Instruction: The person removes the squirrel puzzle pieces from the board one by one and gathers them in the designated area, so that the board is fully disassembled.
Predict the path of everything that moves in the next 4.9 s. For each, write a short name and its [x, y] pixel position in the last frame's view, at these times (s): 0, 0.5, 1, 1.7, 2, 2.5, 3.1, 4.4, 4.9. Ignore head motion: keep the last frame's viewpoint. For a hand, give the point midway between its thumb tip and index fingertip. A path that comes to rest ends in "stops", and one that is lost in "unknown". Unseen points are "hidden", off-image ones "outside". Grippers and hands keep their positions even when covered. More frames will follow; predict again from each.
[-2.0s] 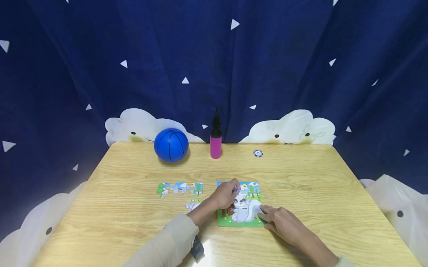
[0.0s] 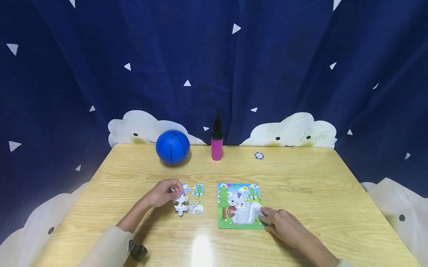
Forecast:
left hand: [182, 194] [179, 196] [179, 197] [196, 191] [213, 194] [227, 198] [229, 205] [231, 195] [223, 191]

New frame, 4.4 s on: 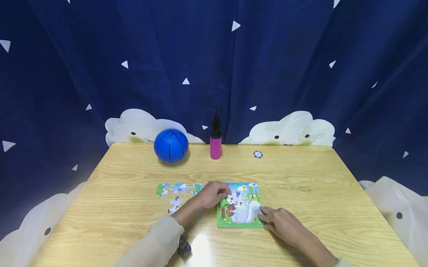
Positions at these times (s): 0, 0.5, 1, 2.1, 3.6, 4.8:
puzzle piece with tree and squirrel cheek: [227, 202] [222, 199] [195, 196] [160, 205] stops
left hand: [230, 194] [222, 190] [197, 188] [163, 196] [197, 186] [249, 212]

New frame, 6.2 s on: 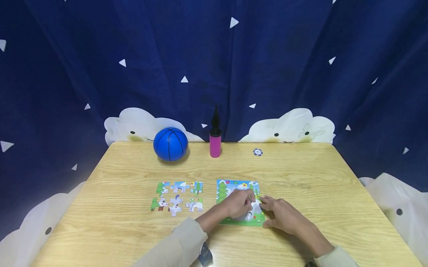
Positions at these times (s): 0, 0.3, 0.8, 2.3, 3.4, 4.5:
corner puzzle piece with squirrel tail and grass: [253, 212] [254, 211] [237, 215] [194, 227] stops
left hand: [254, 205] [255, 203] [239, 203] [197, 214] [233, 209] [235, 215]

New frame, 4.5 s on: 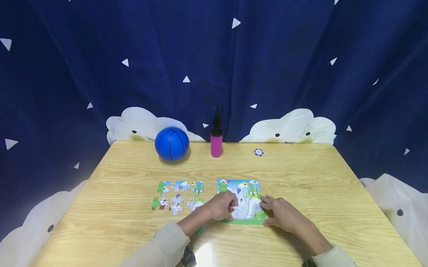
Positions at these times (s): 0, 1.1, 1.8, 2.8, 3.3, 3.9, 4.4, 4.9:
puzzle piece with gray squirrel body: [241, 214] [242, 215] [243, 215] [224, 216] [193, 211] [174, 223] [172, 227] [170, 224]
left hand: [236, 215] [239, 212] [242, 215] [221, 207] [190, 204] [172, 216] [170, 220] [184, 210]

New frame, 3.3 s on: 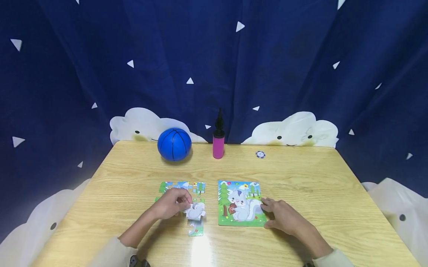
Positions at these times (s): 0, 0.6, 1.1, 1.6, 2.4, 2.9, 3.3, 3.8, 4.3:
puzzle piece with gray squirrel body: [195, 211] [175, 223] [174, 227] [172, 224] stops
left hand: [192, 205] [173, 216] [172, 220] [185, 211] [231, 207] [232, 211] [232, 213] [233, 209] [227, 200]

